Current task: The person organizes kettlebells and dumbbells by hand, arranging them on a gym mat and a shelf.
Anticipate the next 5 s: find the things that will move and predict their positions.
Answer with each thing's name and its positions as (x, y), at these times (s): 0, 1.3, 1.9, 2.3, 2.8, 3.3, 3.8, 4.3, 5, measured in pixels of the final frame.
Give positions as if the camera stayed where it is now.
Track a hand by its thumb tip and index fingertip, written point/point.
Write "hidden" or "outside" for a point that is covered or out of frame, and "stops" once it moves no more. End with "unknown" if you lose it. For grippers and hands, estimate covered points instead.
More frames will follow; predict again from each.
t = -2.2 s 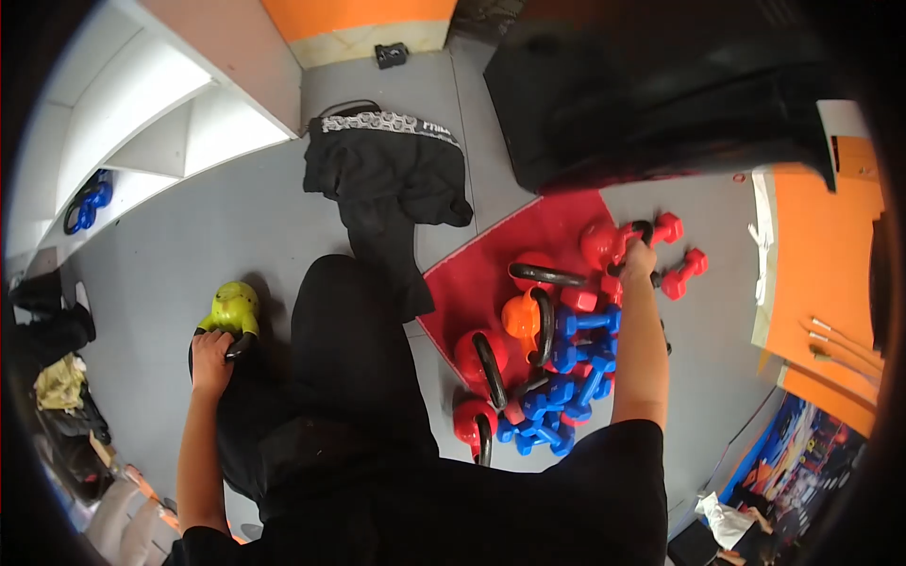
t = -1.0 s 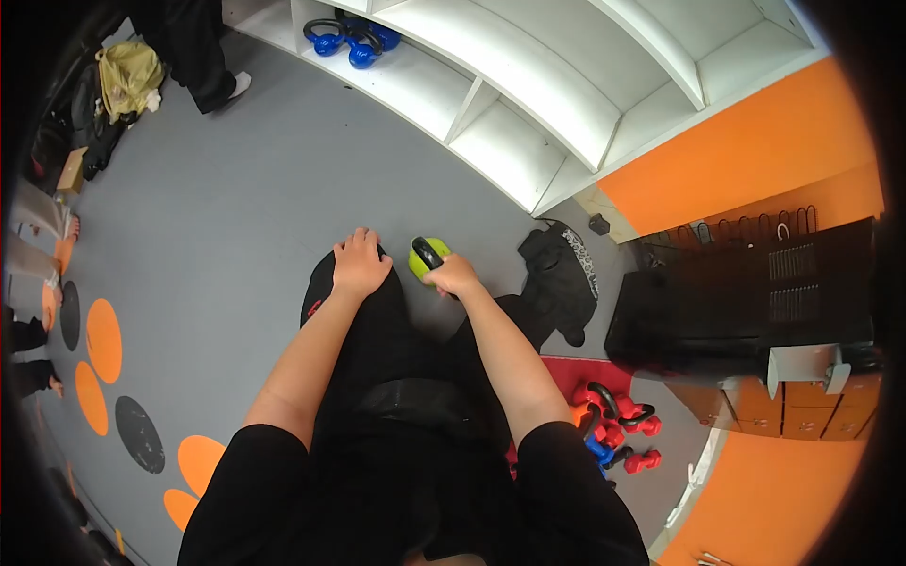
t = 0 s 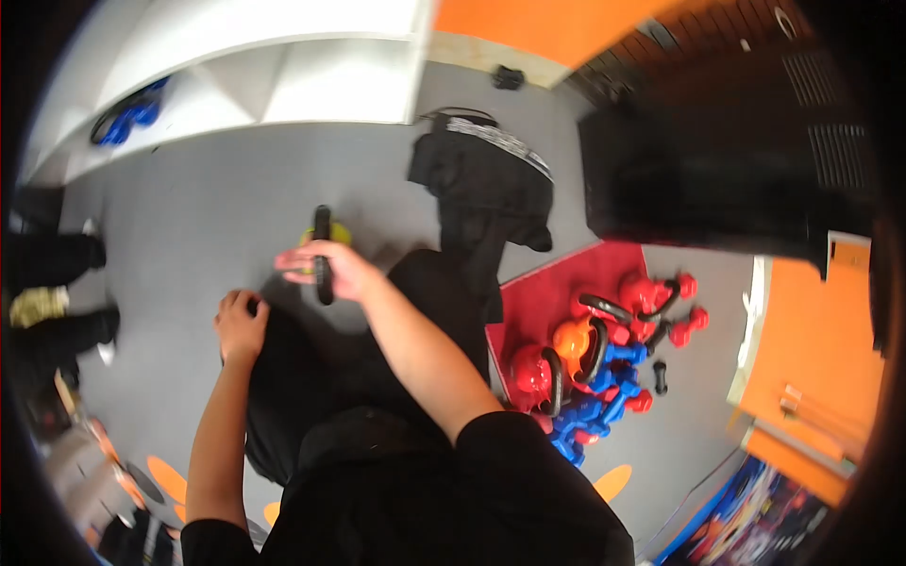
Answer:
yellow-green kettlebell: (326, 241) (545, 311) (582, 302) stops
blue kettlebell with black handle: (142, 112) (142, 112) (142, 112) (142, 112) (142, 112) (142, 112) (143, 138) (182, 238) (176, 238)
left hand: (261, 305)/(255, 301) (262, 309)/(255, 305) (197, 315)/(176, 311) (139, 286)/(128, 301) stops
right hand: (302, 246)/(302, 247) (579, 301)/(580, 318) (446, 289)/(461, 254) (230, 221)/(232, 185) (247, 224)/(241, 183) (136, 138)/(131, 103) (123, 147)/(127, 139) (162, 252)/(165, 245) (93, 144)/(91, 124)

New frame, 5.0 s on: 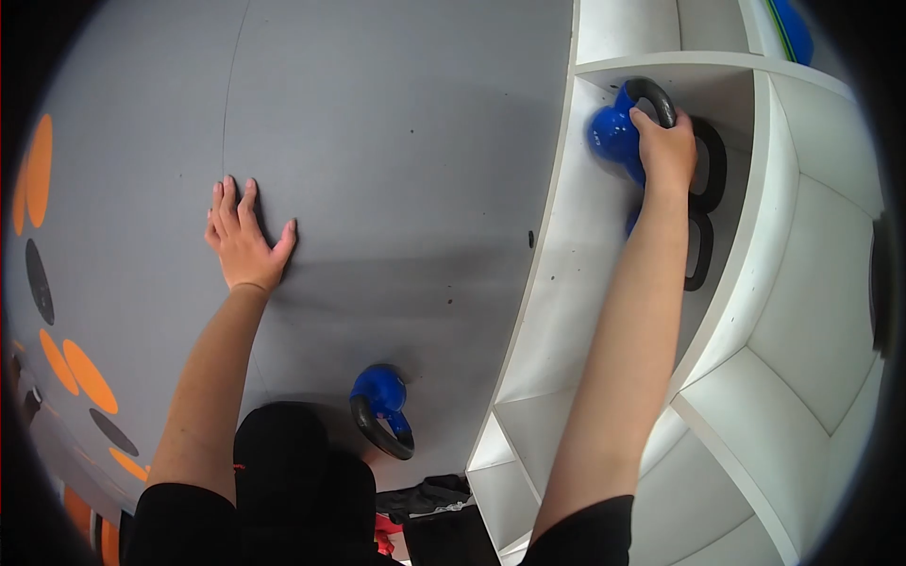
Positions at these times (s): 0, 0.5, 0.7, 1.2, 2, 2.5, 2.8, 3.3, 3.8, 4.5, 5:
blue kettlebell with black handle: (619, 132) (551, 212) (406, 296) (351, 312) stops
blue kettlebell with black handle: (638, 226) (638, 226) (638, 226) (638, 226) (596, 271) (462, 293) stops
dark blue kettlebell with black handle: (701, 158) (701, 158) (701, 158) (701, 158) (701, 158) (701, 158) (665, 153) (657, 173) (473, 396) (377, 507) (391, 511)
left hand: (287, 221)/(251, 180) (286, 221)/(249, 179) (287, 222)/(249, 180) (287, 221)/(250, 180) (286, 222)/(248, 180) (288, 223)/(250, 178) (287, 222)/(248, 178) (288, 226)/(248, 180) (293, 227)/(251, 185) (364, 496)/(381, 498) (366, 429)/(365, 407)
right hand: (648, 111)/(691, 116) (582, 214)/(590, 230) (420, 322)/(437, 306) (476, 252)/(524, 220) (625, 295)/(630, 298) (512, 305)/(536, 279) (688, 143)/(744, 172) (661, 192)/(672, 190) (489, 429)/(499, 426) (372, 526)/(377, 521) (388, 525)/(391, 519)

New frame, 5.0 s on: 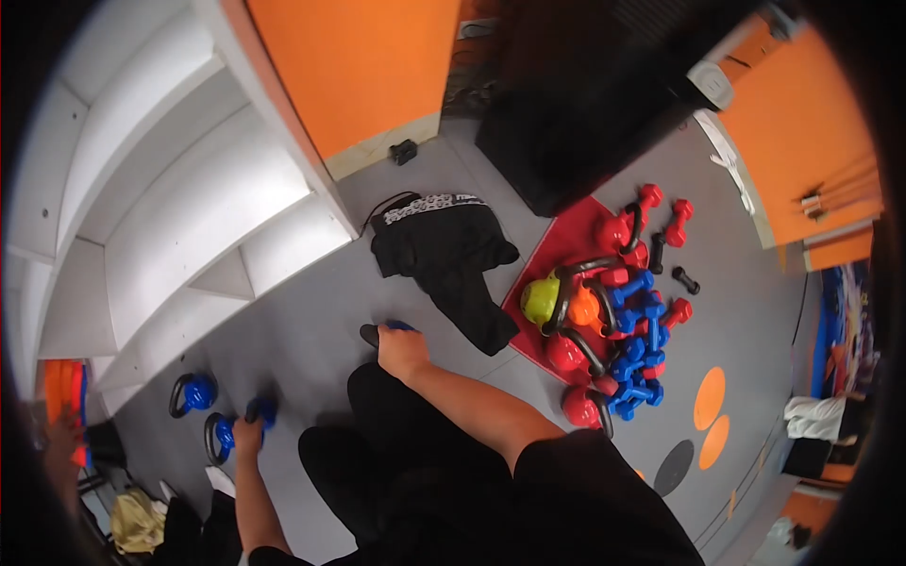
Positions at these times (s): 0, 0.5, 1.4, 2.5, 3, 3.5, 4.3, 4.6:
blue kettlebell with black handle: (260, 415) (286, 464) (339, 541) (522, 395) stops
blue kettlebell with black handle: (224, 434) (224, 434) (224, 434) (224, 434) (224, 434) (224, 434) (242, 434) (313, 400)
dark blue kettlebell with black handle: (392, 331) (386, 341) (553, 428) (555, 429) (557, 427) hidden hidden hidden
left hand: (259, 417)/(253, 419) (355, 531)/(358, 535) (334, 534)/(335, 535) (540, 417)/(539, 410) (526, 408)/(523, 392) (306, 506)/(297, 530) (306, 507)/(296, 527) (306, 503)/(296, 522)
right hand: (386, 345)/(385, 338) (399, 353)/(392, 345) (559, 441)/(562, 429) (559, 443)/(565, 429) (556, 442)/(562, 427) (509, 421)/(515, 407) (242, 460)/(241, 450) (289, 428)/(290, 414)

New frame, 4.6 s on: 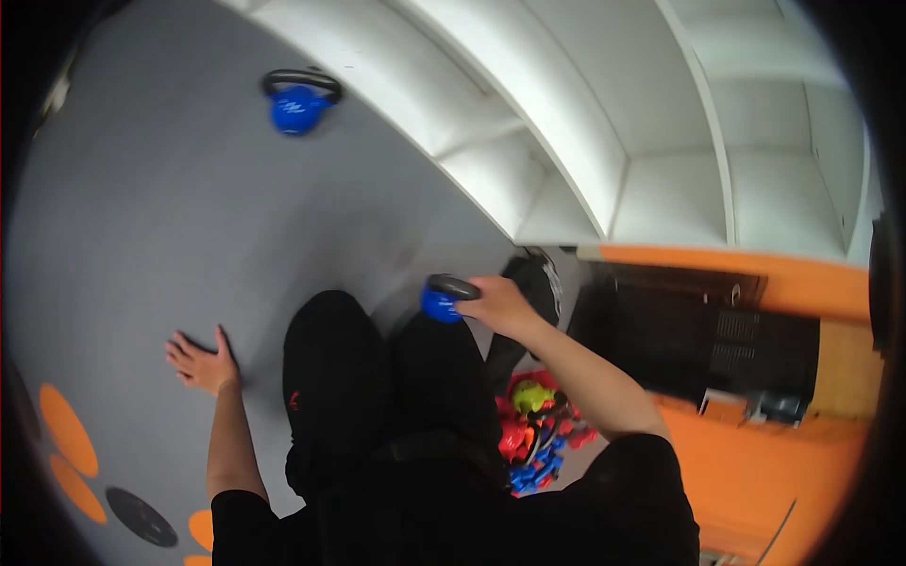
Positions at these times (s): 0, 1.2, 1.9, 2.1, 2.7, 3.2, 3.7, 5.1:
blue kettlebell with black handle: (444, 299) (561, 356) stops
blue kettlebell with black handle: (297, 106) (297, 106) (297, 106) (290, 116) (517, 386) (586, 516) (476, 531) (460, 527)
left hand: (217, 329)/(177, 330) (245, 404)/(196, 372) (217, 309)/(172, 329) unknown
right hand: (461, 306)/(463, 296) (576, 352)/(602, 350) (299, 108)/(316, 55) (275, 115)/(285, 109) (550, 418)/(547, 408) (598, 521)/(596, 519) (492, 532)/(491, 534) (481, 448)/(483, 442)

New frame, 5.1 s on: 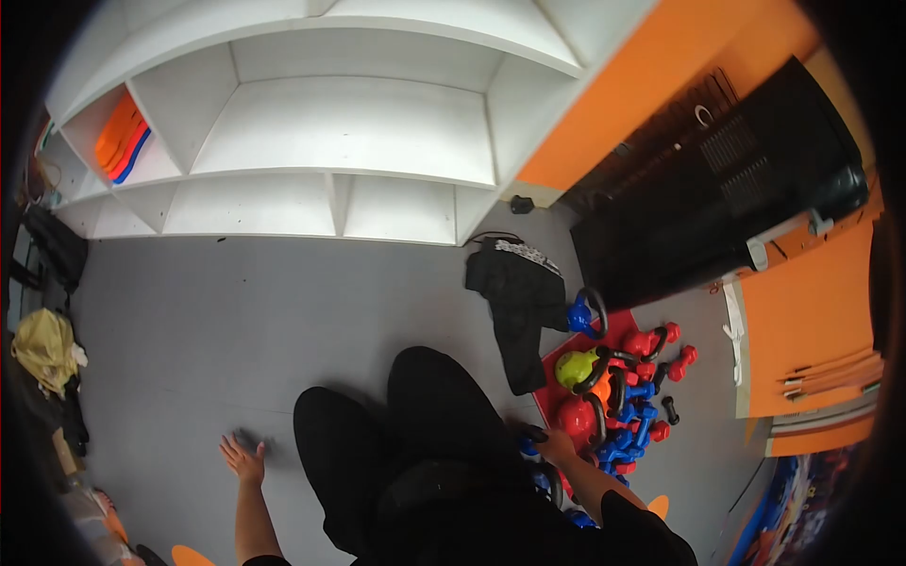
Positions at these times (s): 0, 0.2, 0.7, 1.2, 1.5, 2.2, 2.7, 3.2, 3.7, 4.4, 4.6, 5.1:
left hand: (263, 446)/(229, 434) (225, 441)/(200, 444) (222, 458)/(218, 480) (233, 456)/(228, 476) (257, 357)/(238, 349) (505, 347)/(461, 318) (479, 342)/(440, 315) (519, 351)/(475, 321) (527, 349)/(478, 321) (607, 497)/(603, 482) (587, 514)/(593, 492) (564, 513)/(576, 497)
right hand: (533, 449)/(536, 442) (528, 455)/(556, 429) (467, 490)/(483, 474) (502, 516)/(516, 521) (527, 511)/(517, 518) (520, 501)/(523, 538) (511, 499)/(518, 536) (514, 501)/(523, 539) (517, 503)/(524, 540) (602, 478)/(609, 473) (582, 474)/(585, 470) (588, 475)/(591, 473)

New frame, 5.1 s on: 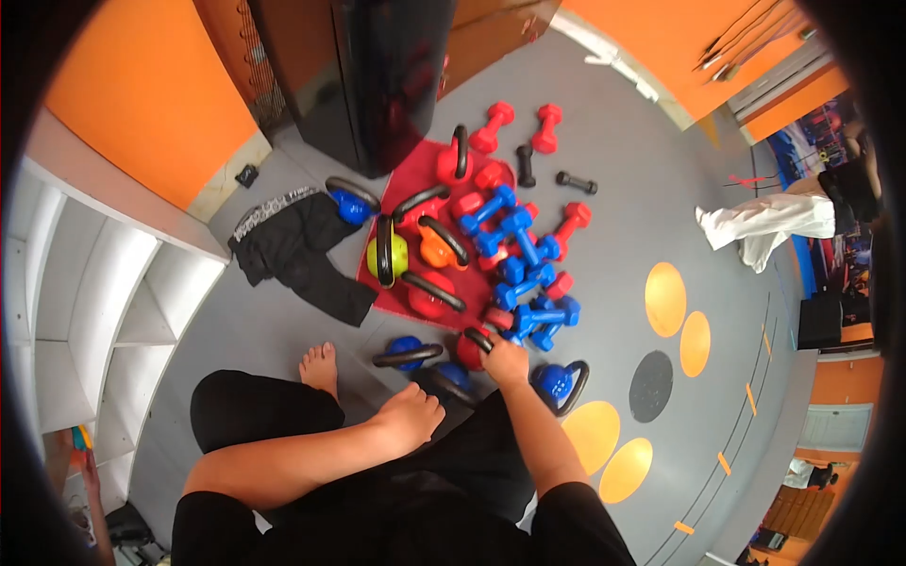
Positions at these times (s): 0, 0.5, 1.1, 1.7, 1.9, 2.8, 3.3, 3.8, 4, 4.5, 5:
left hand: (426, 439)/(429, 413) (418, 444)/(421, 431) (415, 451)/(418, 440) (414, 450)/(420, 440) (415, 449)/(419, 439) (413, 448)/(417, 438) (412, 448)/(416, 438) (412, 450)/(418, 439) (412, 453)/(419, 441) (423, 458)/(436, 444) (441, 490)/(446, 472)
right hand: (482, 349)/(488, 342) (484, 346)/(492, 341) (477, 352)/(487, 346) (475, 352)/(480, 344) (475, 352)/(481, 346) (478, 349)/(481, 339) (477, 346)/(479, 342) (475, 356)/(485, 342) (443, 382)/(463, 356) (436, 391)/(445, 378) (443, 387)/(445, 379)

